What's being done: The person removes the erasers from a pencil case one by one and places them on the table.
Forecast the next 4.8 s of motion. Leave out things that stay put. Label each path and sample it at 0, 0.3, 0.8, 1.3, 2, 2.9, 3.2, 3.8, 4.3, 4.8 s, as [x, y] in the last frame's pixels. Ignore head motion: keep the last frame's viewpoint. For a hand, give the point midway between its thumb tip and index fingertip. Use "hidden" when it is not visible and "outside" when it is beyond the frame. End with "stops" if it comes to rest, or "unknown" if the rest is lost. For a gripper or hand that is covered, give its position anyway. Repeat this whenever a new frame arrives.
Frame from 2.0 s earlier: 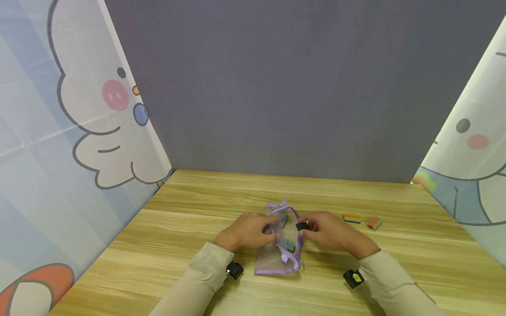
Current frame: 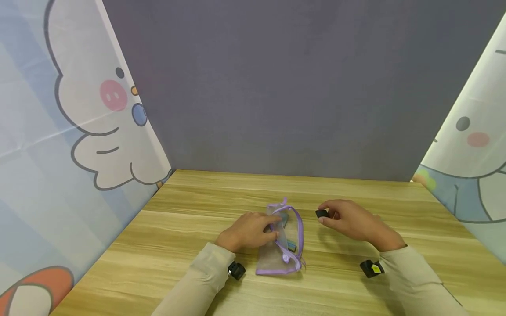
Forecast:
black eraser: [323, 213] [324, 214] [329, 220] [337, 221] [347, 219] [354, 217] [356, 218] [360, 216] [364, 217] [370, 218]
right hand: [320, 219] [321, 219] [328, 225] [335, 225] [344, 225] [354, 224] [356, 224] [361, 222] [365, 223] [371, 224]

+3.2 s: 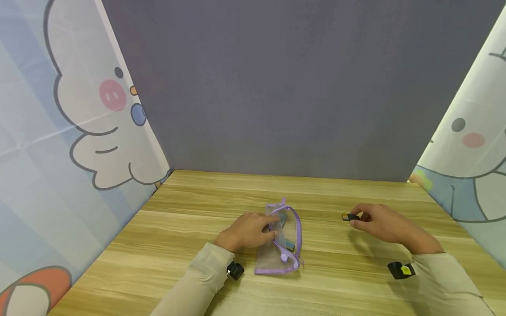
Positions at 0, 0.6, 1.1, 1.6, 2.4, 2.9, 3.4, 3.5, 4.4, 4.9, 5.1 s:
black eraser: [353, 218] [358, 216] [362, 216] [367, 217] [369, 221] [370, 224] [373, 227] [373, 227] stops
right hand: [354, 224] [359, 222] [363, 222] [368, 223] [371, 226] [372, 230] [374, 233] [375, 234] [378, 235] stops

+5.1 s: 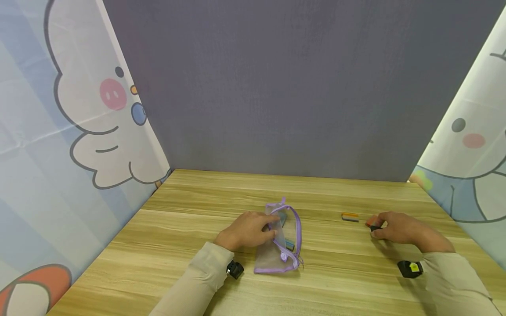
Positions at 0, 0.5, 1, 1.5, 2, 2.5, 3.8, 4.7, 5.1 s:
right hand: [379, 236] [379, 235] [377, 227] [368, 222] [351, 224] [344, 226] [308, 234] [292, 241] [290, 246]

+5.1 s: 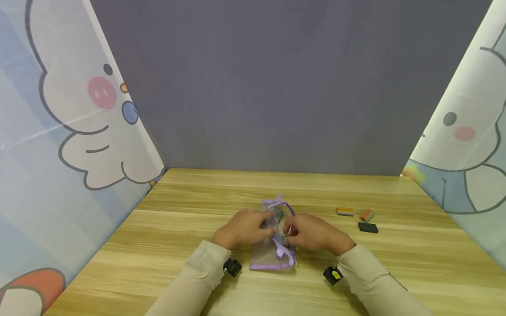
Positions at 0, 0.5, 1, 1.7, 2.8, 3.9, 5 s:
right hand: [286, 243] [286, 245] [285, 245] [288, 241] [285, 243] [287, 244] [294, 236]

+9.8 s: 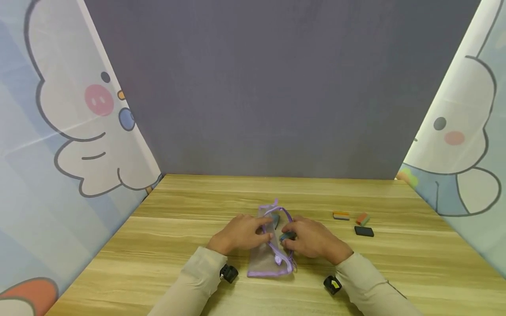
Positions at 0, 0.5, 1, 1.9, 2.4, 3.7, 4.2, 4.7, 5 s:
teal blue eraser: [288, 236] [288, 239] [289, 240] [295, 232] [300, 230] [324, 230] [332, 228] [337, 225] [341, 225]
right hand: [283, 242] [283, 246] [285, 247] [292, 237] [297, 235] [323, 236] [333, 234] [339, 230] [343, 229]

